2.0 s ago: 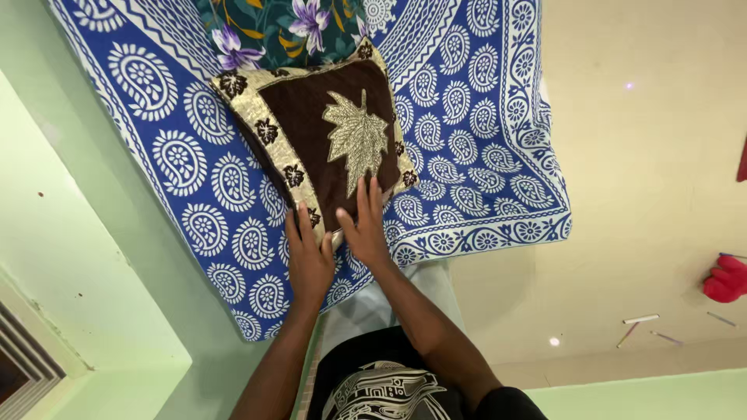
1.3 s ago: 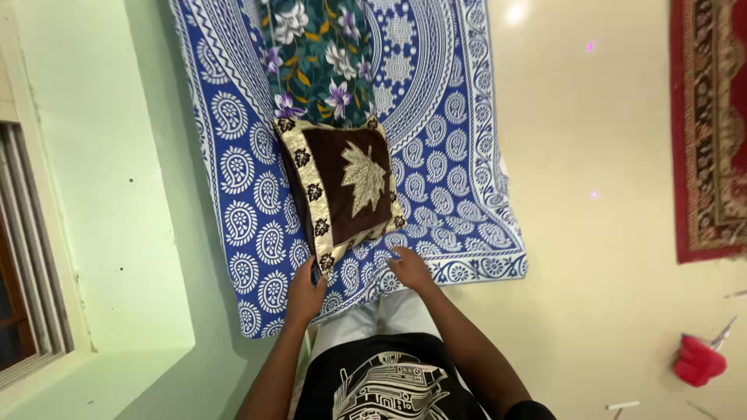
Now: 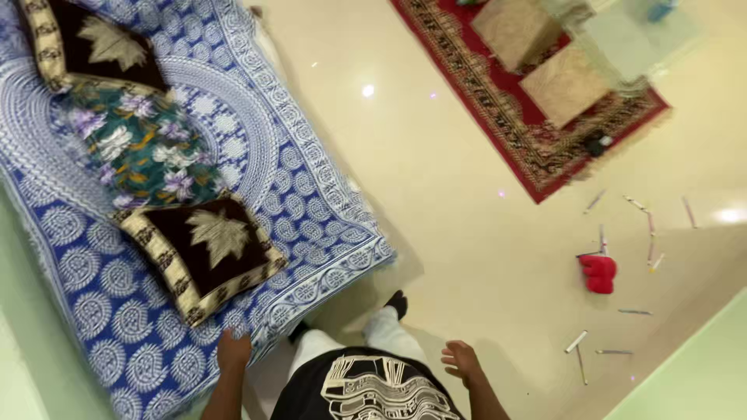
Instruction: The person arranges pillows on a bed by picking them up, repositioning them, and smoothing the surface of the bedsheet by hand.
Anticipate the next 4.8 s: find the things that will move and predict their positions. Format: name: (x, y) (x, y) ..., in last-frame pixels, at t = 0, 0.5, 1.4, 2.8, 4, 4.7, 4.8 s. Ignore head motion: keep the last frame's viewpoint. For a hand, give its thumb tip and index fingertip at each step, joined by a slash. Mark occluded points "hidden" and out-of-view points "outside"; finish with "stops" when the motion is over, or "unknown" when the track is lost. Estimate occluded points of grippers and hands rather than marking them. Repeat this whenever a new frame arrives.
left hand: (250, 327)/(231, 321) (356, 294)/(350, 296) (377, 250)/(379, 251) (405, 63)/(407, 66) outside outside outside
right hand: (446, 338)/(441, 339) (458, 286)/(455, 288) (524, 204)/(520, 208) outside outside outside outside

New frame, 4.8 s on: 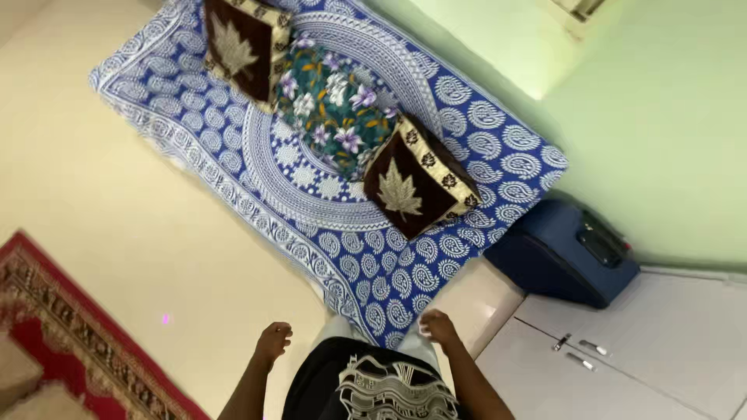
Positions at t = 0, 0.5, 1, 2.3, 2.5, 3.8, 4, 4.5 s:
blue and white paisley bedsheet: (329, 152) (329, 152) (329, 152) (391, 163) (388, 165) (380, 171) stops
left hand: (291, 323)/(294, 323) (365, 355)/(367, 355) (384, 317)/(386, 316) (421, 329)/(411, 342) (416, 324)/(409, 338) (407, 272)/(398, 274) (406, 270)/(397, 275) (420, 272)/(407, 267)
right hand: (418, 308)/(415, 309) (469, 283)/(467, 281) (481, 270)/(479, 267) (463, 213)/(462, 202) (465, 217)/(461, 202) (456, 241)/(454, 228) stops

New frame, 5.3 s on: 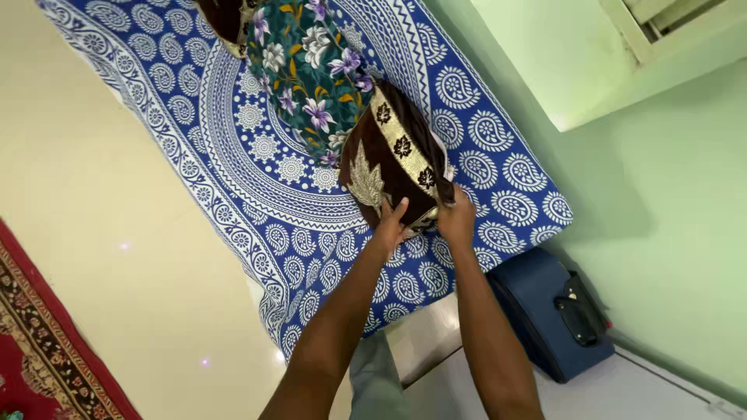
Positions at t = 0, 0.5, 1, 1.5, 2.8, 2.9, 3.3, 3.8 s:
brown cushion with gold leaf: (394, 157) (388, 165) (386, 163) (391, 171) (376, 190) (376, 190) (381, 181) (385, 172)
left hand: (403, 194)/(383, 193) (380, 234)/(371, 223) (360, 318)/(358, 310) (337, 375)/(339, 364) (348, 340)/(327, 332) (360, 333)/(331, 327) (352, 307)/(325, 302) (386, 122)/(353, 106)
right hand: (436, 193)/(442, 190) (435, 196)/(472, 168) (418, 188)/(442, 160) (454, 199)/(459, 194) (348, 145)/(346, 140) (338, 129)/(332, 117) (362, 111)/(366, 106) (367, 107)/(369, 109)

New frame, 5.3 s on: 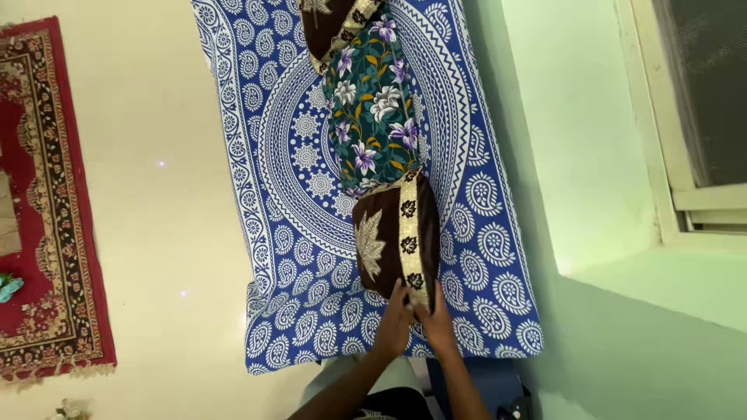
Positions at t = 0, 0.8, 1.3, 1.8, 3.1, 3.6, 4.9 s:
brown cushion with gold leaf: (396, 237) (401, 245) (399, 246) (389, 247) (389, 208) stops
blue and white paisley bedsheet: (362, 169) (362, 169) (362, 169) (362, 169) (348, 138) (350, 140) (375, 198)
left hand: (413, 308)/(411, 288) (362, 306)/(365, 304) (329, 353)/(335, 347) (296, 357)/(296, 361) (216, 310)/(216, 289) (220, 318)/(212, 313) (292, 245)/(286, 238)
right hand: (414, 299)/(438, 281) (410, 292)/(443, 274) (411, 289)/(442, 272) (386, 288)/(425, 270) (270, 314)/(275, 278) (274, 326)/(280, 290) (297, 241)/(307, 232)

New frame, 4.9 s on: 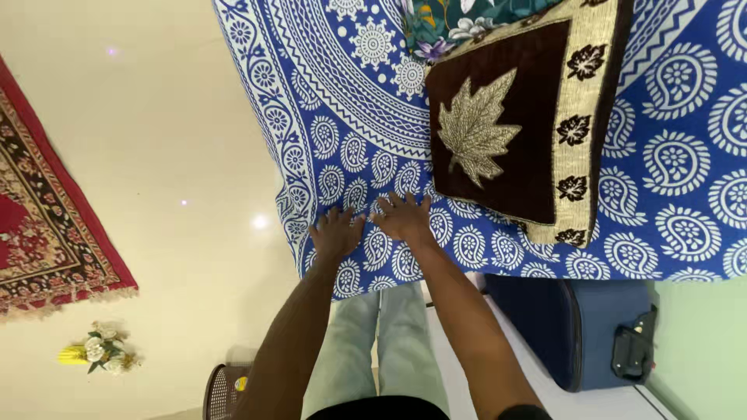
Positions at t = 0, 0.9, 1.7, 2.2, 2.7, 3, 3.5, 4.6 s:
blue and white paisley bedsheet: (467, 128) (479, 131) (467, 117) (484, 123) (504, 133) (471, 135) (457, 129) (445, 133)
left hand: (360, 218)/(348, 208) (334, 275)/(322, 254) (406, 381)/(413, 339) (425, 345)/(421, 336) (497, 362)/(505, 326) (513, 347)/(525, 324) (517, 342)/(520, 334) (534, 336)/(542, 323)
right hand: (371, 214)/(379, 197) (388, 277)/(397, 246) (545, 339)/(554, 310) (516, 339)/(532, 300) outside outside outside outside

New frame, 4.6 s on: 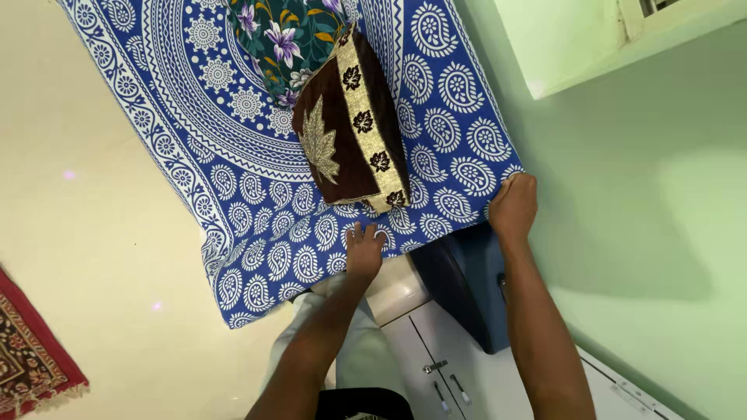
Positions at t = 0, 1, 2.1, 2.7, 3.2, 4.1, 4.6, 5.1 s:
brown cushion with gold leaf: (351, 126) (352, 128) (357, 120) (364, 127) (362, 124) (367, 122) (366, 122) (374, 124)
blue and white paisley bedsheet: (298, 128) (306, 122) (320, 129) (333, 129) (335, 134) (334, 132) (319, 124) (330, 128)
left hand: (378, 245)/(382, 236) (349, 266)/(349, 250) (341, 280)/(344, 269) (232, 311)/(240, 313) (227, 313)/(228, 312) (249, 225)/(239, 216) (285, 224)/(278, 227) (278, 218)/(280, 220)
right hand: (505, 182)/(509, 180) (371, 209)/(370, 209) (371, 206)/(369, 203) (374, 210)/(375, 209) (374, 207)/(377, 217) (373, 208)/(372, 201) (375, 208)/(377, 203) (376, 208)/(379, 205)

